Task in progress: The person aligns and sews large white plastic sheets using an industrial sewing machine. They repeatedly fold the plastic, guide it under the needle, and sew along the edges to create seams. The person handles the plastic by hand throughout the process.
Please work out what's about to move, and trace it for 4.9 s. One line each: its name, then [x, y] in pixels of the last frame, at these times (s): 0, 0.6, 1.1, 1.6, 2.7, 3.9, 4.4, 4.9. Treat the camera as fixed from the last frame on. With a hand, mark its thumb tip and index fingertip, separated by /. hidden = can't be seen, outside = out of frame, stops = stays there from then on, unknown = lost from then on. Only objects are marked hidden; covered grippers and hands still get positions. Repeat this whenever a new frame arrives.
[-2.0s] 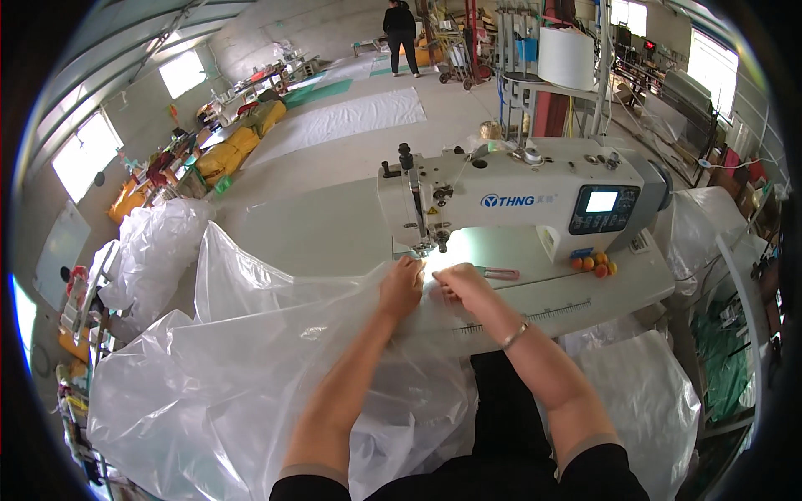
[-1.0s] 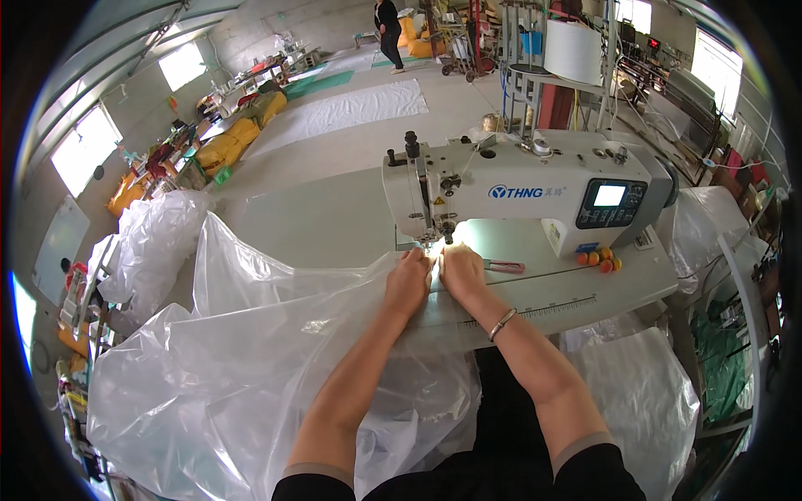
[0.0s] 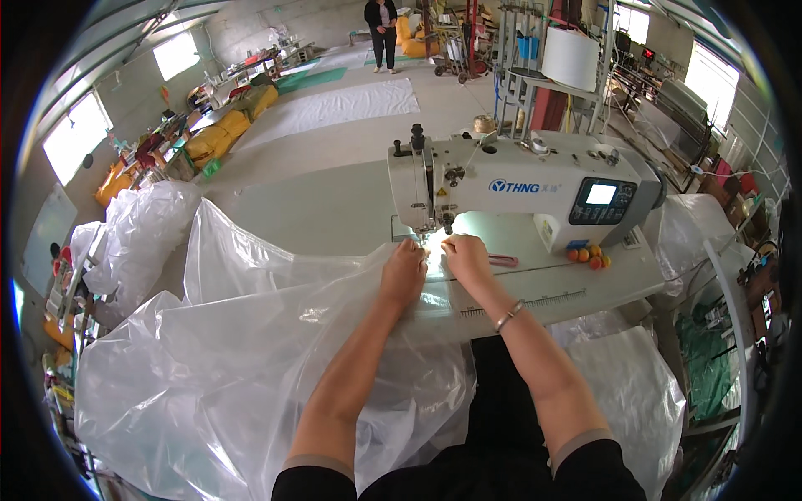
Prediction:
large translucent white plastic sheet: [257, 357] [256, 360] [252, 360] [255, 363] [260, 360] [281, 375] [272, 388] [274, 394]
left hand: [422, 262]/[425, 256] [424, 261]/[426, 258] [418, 257]/[422, 255] [418, 260]/[426, 252] [425, 275]/[424, 265] [373, 457]/[363, 441] [313, 500]/[307, 488] [402, 446]/[401, 427]
right hand: [440, 249]/[441, 250] [429, 259]/[437, 257] [430, 261]/[433, 259] [437, 292]/[436, 281] [435, 297]/[436, 288] [431, 396]/[438, 381] [388, 468]/[374, 466] [421, 440]/[426, 430]

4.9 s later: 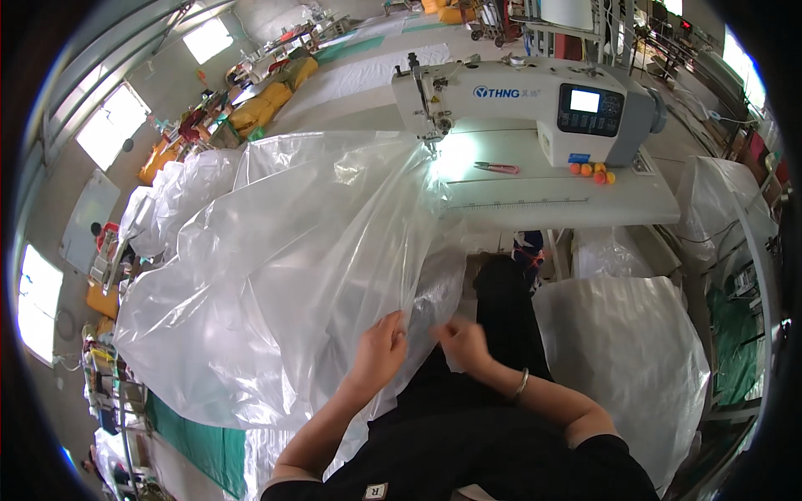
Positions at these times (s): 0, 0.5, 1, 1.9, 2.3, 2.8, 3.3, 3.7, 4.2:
large translucent white plastic sheet: [294, 278] [296, 272] [297, 261] [294, 253] [301, 241] [303, 244] [296, 252] [292, 253] [305, 245]
left hand: [402, 336]/[403, 315] [422, 335]/[428, 327] [428, 338]/[422, 339] [431, 335]/[430, 331] [413, 313]/[404, 280] [385, 381]/[355, 352] [329, 374]/[322, 361] [264, 408]/[266, 391] [364, 328]/[358, 305]
right hand: [428, 344]/[434, 338] [428, 358]/[435, 358] [439, 288]/[435, 292] [443, 247]/[449, 228] [440, 231]/[445, 217] [440, 186]/[445, 189] [440, 217]/[447, 211] [382, 336]/[371, 335] [426, 393]/[425, 386]

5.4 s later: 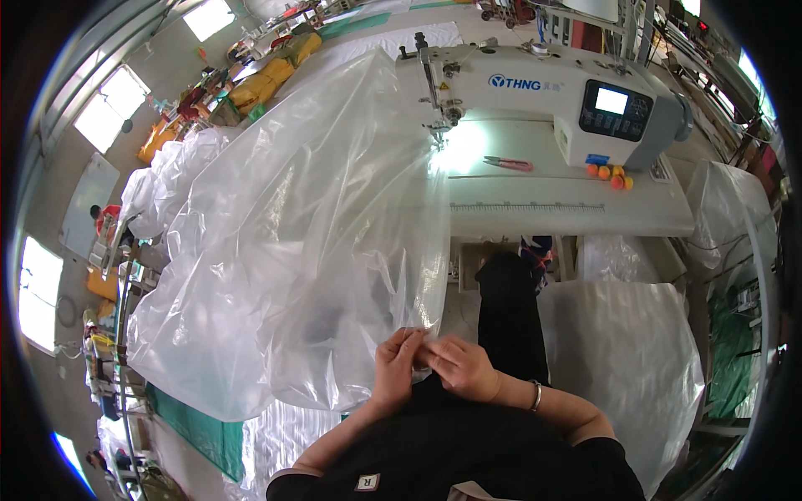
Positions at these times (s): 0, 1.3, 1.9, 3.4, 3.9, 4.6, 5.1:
large translucent white plastic sheet: [301, 250] [296, 225] [298, 221] [294, 202] [293, 204] [293, 203] [291, 210]
left hand: [423, 340]/[429, 334] [428, 318]/[433, 310] [440, 234]/[438, 234] [431, 152]/[433, 142] [443, 188]/[449, 176] [444, 188]/[450, 173] [434, 173]/[432, 162]
right hand: [435, 363]/[422, 350] [448, 217]/[455, 202] [449, 177]/[453, 175] [447, 181]/[448, 173] [458, 186]/[461, 187] [469, 129]/[469, 137] [509, 176]/[515, 172]

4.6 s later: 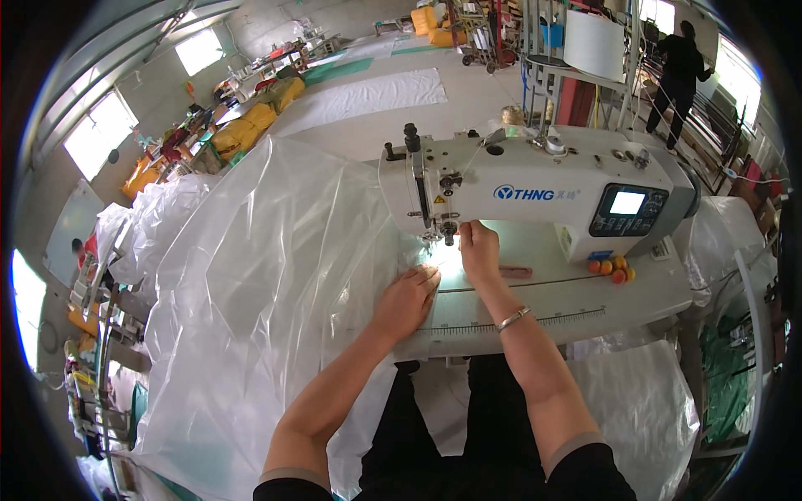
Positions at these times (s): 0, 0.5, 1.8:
large translucent white plastic sheet: [269, 313] [268, 318] [243, 339]
pink-handled thread snips: [511, 272] [502, 270] [429, 265]
left hand: [433, 293]/[439, 275] [421, 275]/[419, 261] [387, 282]/[385, 276]
right hand: [460, 223]/[460, 230] [503, 275]/[509, 269] [435, 268]/[433, 258]

